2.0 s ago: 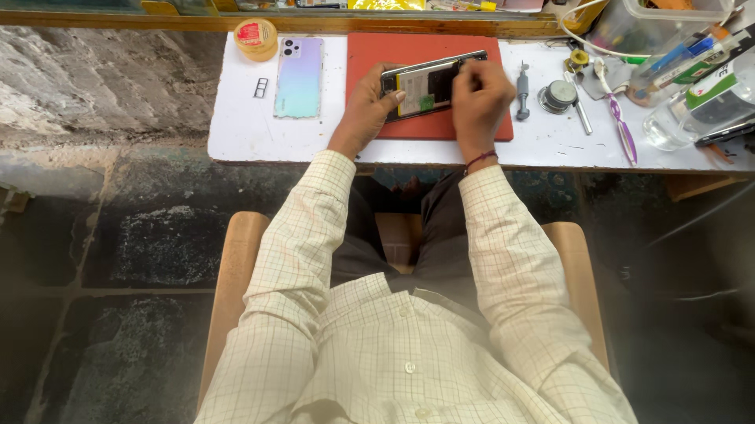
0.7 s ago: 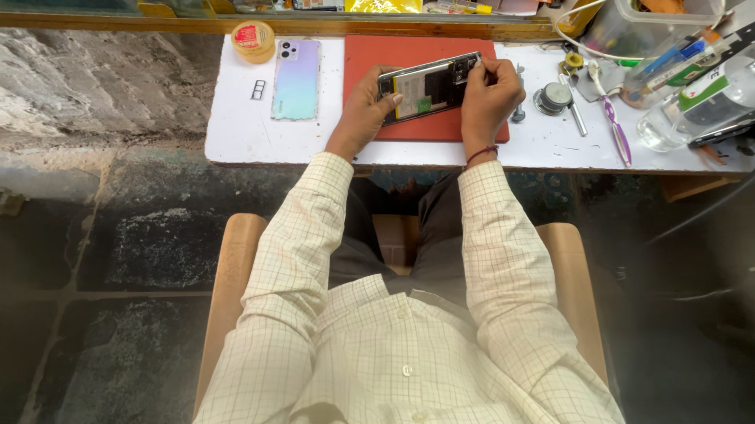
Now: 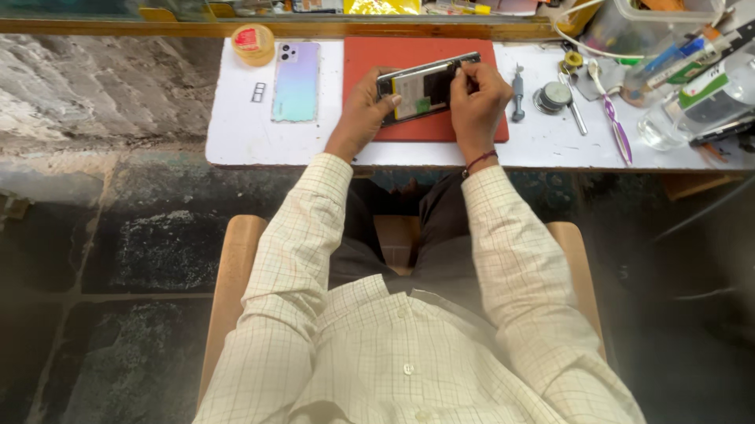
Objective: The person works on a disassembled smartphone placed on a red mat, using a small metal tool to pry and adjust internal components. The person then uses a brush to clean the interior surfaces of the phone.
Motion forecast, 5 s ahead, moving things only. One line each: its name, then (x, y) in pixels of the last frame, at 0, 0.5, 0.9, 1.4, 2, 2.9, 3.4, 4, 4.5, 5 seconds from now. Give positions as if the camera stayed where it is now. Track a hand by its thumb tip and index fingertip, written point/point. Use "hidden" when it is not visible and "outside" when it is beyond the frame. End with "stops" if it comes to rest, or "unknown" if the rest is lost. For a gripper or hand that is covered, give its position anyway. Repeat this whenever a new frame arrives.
right hand: (461, 65)/(462, 68) (465, 66)/(462, 72) (461, 67)/(461, 72) (475, 63)/(469, 68) (461, 66)/(456, 68) (455, 68)/(453, 69) (442, 74)/(443, 76) (446, 72)/(448, 71) (411, 80)/(405, 85) (415, 81)/(411, 81)

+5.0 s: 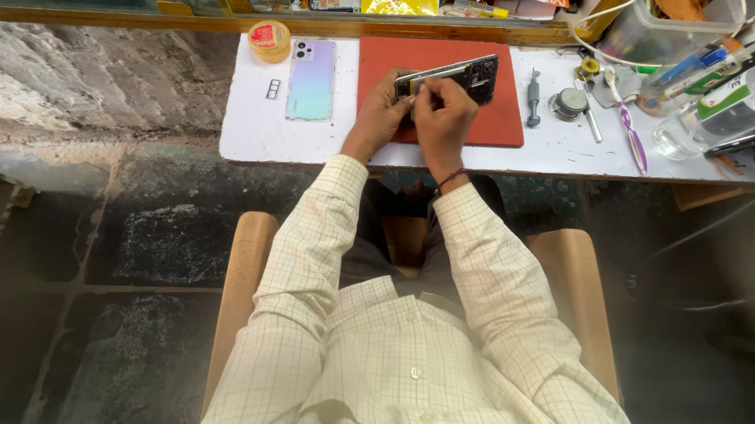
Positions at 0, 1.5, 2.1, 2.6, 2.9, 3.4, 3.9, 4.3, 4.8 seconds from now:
right hand: (431, 85)/(428, 85) (430, 83)/(426, 89) (456, 74)/(453, 79) (462, 75)/(457, 81) (431, 85)/(427, 90) (443, 81)/(438, 90) (461, 72)/(457, 78) (407, 92)/(407, 90) (408, 91)/(408, 88)

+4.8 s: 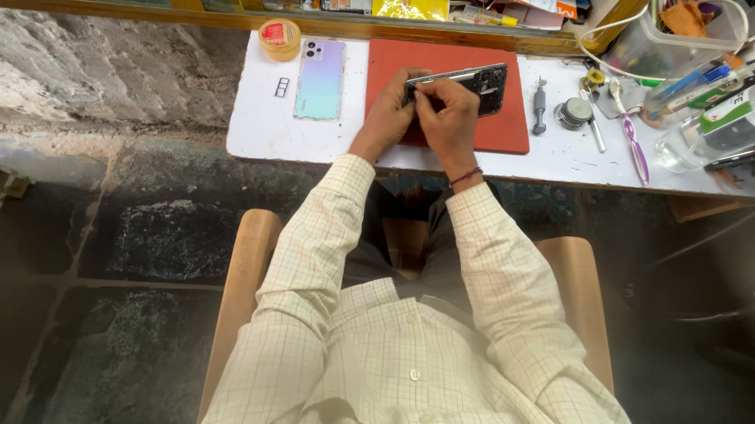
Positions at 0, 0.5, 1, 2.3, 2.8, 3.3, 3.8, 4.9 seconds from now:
opened smartphone with exposed battery: (455, 95) (454, 95) (453, 94) (453, 92) (453, 91) (454, 91) (452, 93) (425, 103)
left hand: (421, 96)/(427, 74) (425, 94)/(423, 78) (421, 94)/(424, 82) (420, 94)/(424, 82) (418, 99)/(424, 82) (419, 99)/(424, 81) (420, 100)/(423, 83) (365, 50)/(424, 36)
right hand: (418, 90)/(418, 87) (425, 87)/(429, 81) (419, 84)/(418, 76) (420, 84)/(420, 80) (413, 87)/(412, 83) (420, 85)/(419, 78) (486, 71)/(483, 67) (433, 64)/(433, 63)

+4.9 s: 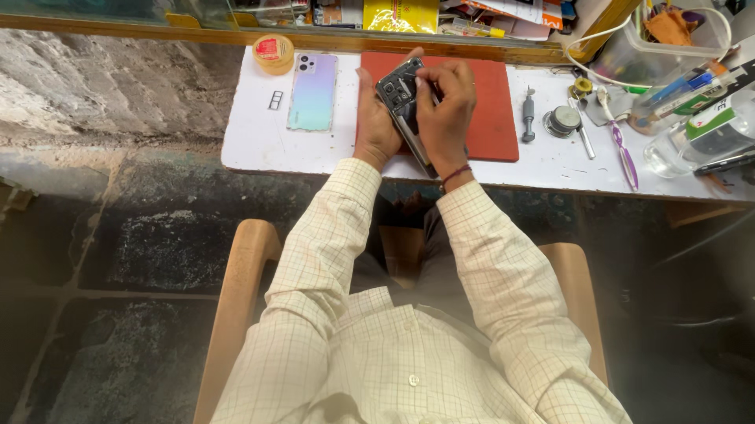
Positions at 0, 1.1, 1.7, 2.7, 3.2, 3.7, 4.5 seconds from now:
opened smartphone with exposed battery: (418, 115) (423, 114) (427, 117) (428, 118) (426, 118) (430, 122) (430, 124)
left hand: (358, 65)/(415, 51) (373, 71)/(418, 57) (379, 76)/(419, 62) (381, 74)/(420, 60) (379, 76)/(420, 64) (383, 75)/(423, 63) (385, 74)/(425, 62)
right hand: (424, 78)/(424, 77) (414, 84)/(412, 78) (422, 77)/(424, 76) (425, 75)/(425, 75) (410, 91)/(410, 86) (413, 86)/(413, 84) (416, 82)/(415, 82)

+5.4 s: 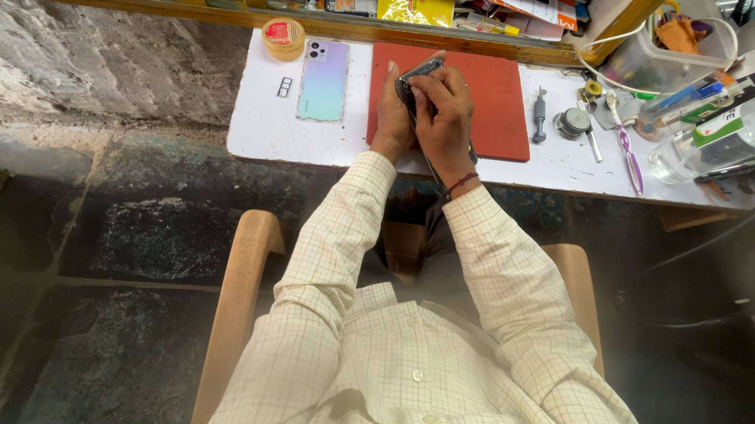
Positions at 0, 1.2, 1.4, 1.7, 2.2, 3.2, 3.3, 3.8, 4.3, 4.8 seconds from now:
opened smartphone with exposed battery: (435, 118) (433, 116) (433, 115) (432, 115) (433, 114) (458, 105) (456, 109) (464, 115) (456, 132) (468, 105)
left hand: (390, 63)/(438, 57) (394, 68)/(435, 58) (394, 65)/(436, 55) (391, 65)/(435, 56) (393, 64)/(437, 55) (402, 63)/(414, 51) (414, 69)/(417, 62) (421, 76)/(419, 79) (409, 74)/(410, 78) (438, 90)/(429, 77)
right hand: (416, 88)/(414, 82) (411, 87)/(412, 85) (410, 88)/(412, 83) (409, 90)/(410, 86) (409, 87)/(412, 84) (479, 91)/(485, 92) (481, 90)/(487, 92) (479, 99)/(488, 101) (472, 120)/(479, 120) (476, 76)/(487, 73)

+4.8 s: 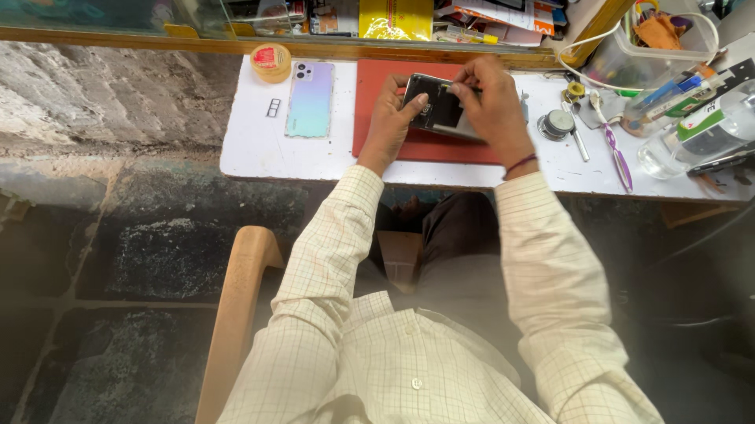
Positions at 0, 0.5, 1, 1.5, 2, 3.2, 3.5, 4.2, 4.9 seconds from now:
left hand: (424, 97)/(415, 85) (422, 92)/(426, 85) (424, 92)/(428, 85) (426, 94)/(427, 82) (431, 100)/(429, 80) (431, 101)/(430, 83) stops
right hand: (457, 81)/(467, 78) (425, 92)/(428, 91) (425, 91)/(427, 89) (426, 83)/(430, 87) (486, 85)/(486, 85) (519, 88)/(515, 89) (431, 89)/(427, 95) (436, 90)/(434, 94) (479, 86)/(474, 92)

